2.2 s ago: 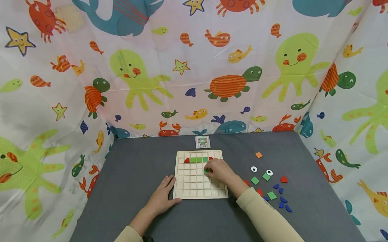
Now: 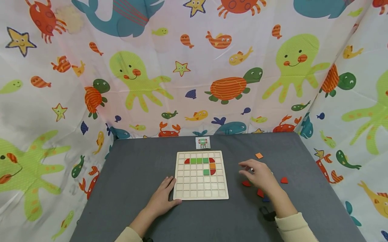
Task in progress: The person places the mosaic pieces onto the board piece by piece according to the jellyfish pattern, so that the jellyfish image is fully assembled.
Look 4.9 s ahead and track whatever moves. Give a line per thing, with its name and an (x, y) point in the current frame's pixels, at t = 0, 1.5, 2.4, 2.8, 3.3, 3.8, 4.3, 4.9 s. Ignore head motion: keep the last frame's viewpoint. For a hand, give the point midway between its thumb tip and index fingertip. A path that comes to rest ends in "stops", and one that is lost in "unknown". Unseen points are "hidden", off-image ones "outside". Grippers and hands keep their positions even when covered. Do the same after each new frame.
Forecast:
green square tile: hidden (267, 177) (266, 179) (262, 173) (249, 166) (237, 165) (227, 165) (214, 166)
right hand: (239, 168) (266, 178) (266, 179) (261, 173) (249, 167) (237, 165) (226, 165) (214, 165)

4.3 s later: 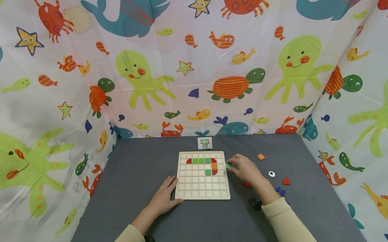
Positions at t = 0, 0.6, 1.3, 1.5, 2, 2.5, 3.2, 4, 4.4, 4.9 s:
green square tile: (229, 165) (216, 166) (207, 168) (204, 170) (202, 173) stops
right hand: (228, 165) (216, 165) (207, 169) (205, 170) (202, 172) (201, 171) (207, 167) (227, 167) (240, 167) (253, 170)

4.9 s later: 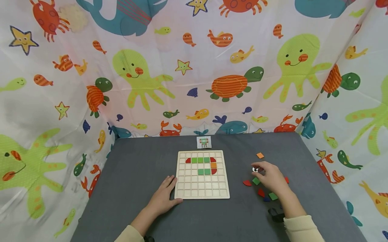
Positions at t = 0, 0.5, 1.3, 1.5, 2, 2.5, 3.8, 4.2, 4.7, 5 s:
green square tile: (256, 181) (256, 181) (257, 182) (257, 182) (256, 178) (247, 171) (221, 165) (213, 164) (204, 164) (201, 164)
right hand: (252, 169) (257, 179) (256, 182) (256, 183) (255, 177) (247, 171) (220, 165) (213, 164) (205, 164) (201, 164)

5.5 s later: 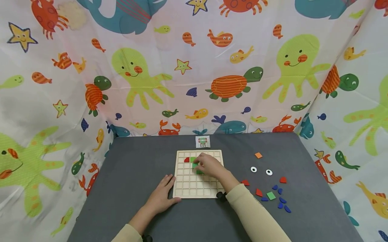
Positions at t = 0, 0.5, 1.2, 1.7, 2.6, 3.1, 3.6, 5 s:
right hand: (195, 166) (193, 169) (192, 171) (193, 169) (213, 167) (229, 171) (239, 175) (242, 179)

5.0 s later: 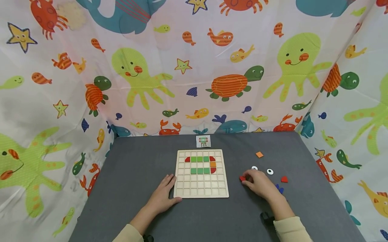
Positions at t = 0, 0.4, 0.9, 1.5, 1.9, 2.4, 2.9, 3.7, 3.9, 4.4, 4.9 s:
red quarter-circle tile: (243, 179) (235, 173) (223, 168) (209, 165) (200, 166) (192, 167) (188, 168) stops
right hand: (242, 179) (234, 174) (223, 170) (210, 166) (201, 167) (193, 169) (189, 169) (188, 171) (189, 171) (188, 171) (191, 165)

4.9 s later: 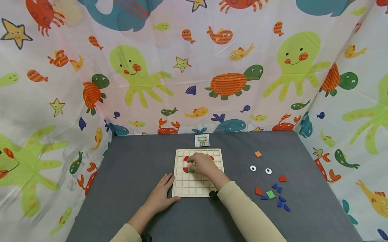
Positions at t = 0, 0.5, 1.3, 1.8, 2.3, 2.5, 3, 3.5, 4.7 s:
orange square tile: (258, 154) (258, 154) (258, 154) (258, 154) (258, 154) (258, 154) (258, 154) (250, 150) (230, 152)
right hand: (189, 164) (207, 153) (234, 148) (251, 148) (257, 153) (257, 154) (257, 154) (249, 150) (230, 152)

